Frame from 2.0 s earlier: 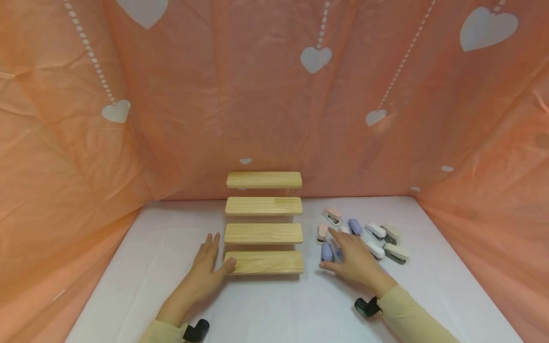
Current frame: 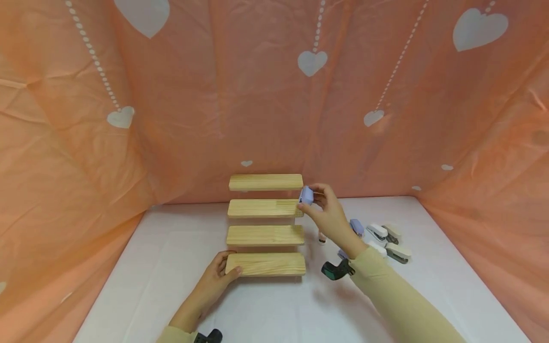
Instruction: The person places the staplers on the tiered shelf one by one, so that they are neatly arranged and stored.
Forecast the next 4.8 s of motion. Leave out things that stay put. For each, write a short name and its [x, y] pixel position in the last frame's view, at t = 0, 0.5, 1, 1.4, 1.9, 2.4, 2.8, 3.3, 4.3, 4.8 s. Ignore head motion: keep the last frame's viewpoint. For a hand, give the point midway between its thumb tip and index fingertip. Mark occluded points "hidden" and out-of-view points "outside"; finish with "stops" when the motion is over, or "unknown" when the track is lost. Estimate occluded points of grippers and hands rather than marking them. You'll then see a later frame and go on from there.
purple mini stapler: [306, 196] [251, 178] [240, 178] stops
right hand: [301, 196] [244, 177] [232, 177] [232, 175] [262, 187] [326, 235] [360, 251] [369, 261] [370, 270] [367, 267]

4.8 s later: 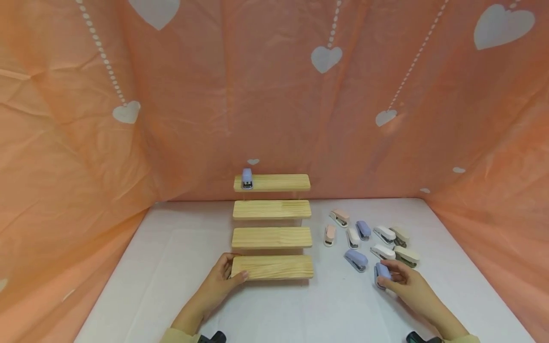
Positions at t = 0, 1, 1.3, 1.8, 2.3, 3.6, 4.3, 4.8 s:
purple mini stapler: [382, 275] [330, 217] [299, 202] [276, 178] stops
right hand: [375, 270] [326, 217] [295, 201] [268, 177] [266, 178] [317, 213] [339, 245] [340, 256]

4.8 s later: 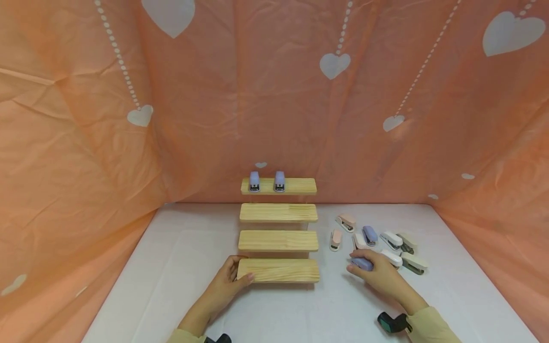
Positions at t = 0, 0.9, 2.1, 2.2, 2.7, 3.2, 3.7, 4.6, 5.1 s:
purple mini stapler: [362, 264] [361, 266] [330, 195] [326, 190] [311, 181] stops
right hand: [346, 260] [353, 262] [326, 194] [323, 189] [306, 178] [306, 181] [306, 181] [307, 183] [312, 185]

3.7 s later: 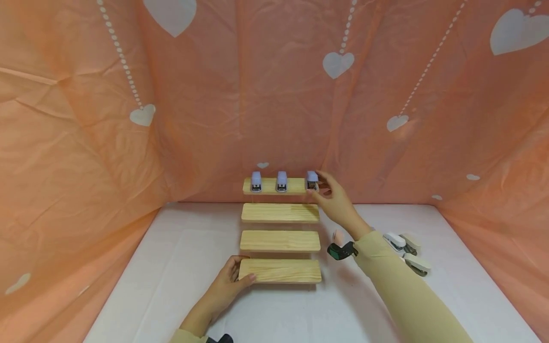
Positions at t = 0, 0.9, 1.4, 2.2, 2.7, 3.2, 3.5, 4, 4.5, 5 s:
pink mini stapler: [338, 238] [338, 238] [338, 238] [338, 238] [338, 239] [338, 241] [339, 239] [342, 219] [295, 210] [257, 208]
right hand: [308, 181] [309, 183] [314, 185] [331, 231] [330, 237] [330, 239] [332, 237] [337, 218] [289, 212] [251, 208]

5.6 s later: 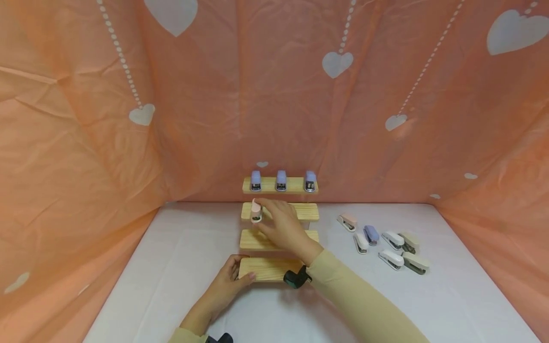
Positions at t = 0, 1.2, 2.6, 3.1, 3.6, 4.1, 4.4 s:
white mini stapler: [361, 242] [361, 242] [359, 243] [355, 245] [354, 245] [350, 246] [348, 237]
right hand: [251, 212] [291, 212] [348, 239] [350, 244] [349, 244] [344, 245] [342, 236]

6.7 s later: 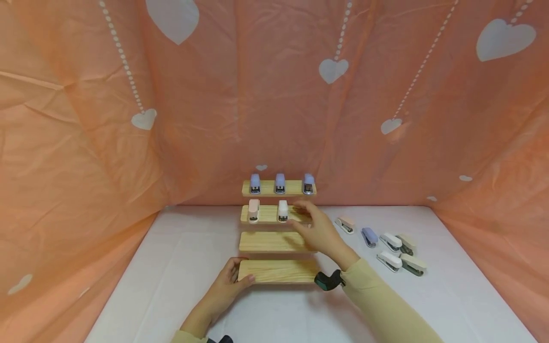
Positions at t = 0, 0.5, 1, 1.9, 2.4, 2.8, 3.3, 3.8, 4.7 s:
pink mini stapler: [345, 224] [345, 224] [347, 222] [340, 227] [339, 226] [340, 226] [338, 230] [339, 233] [338, 224]
right hand: [287, 212] [329, 212] [337, 217] [337, 221] [335, 223] [335, 223] [334, 228] [335, 233] [335, 221]

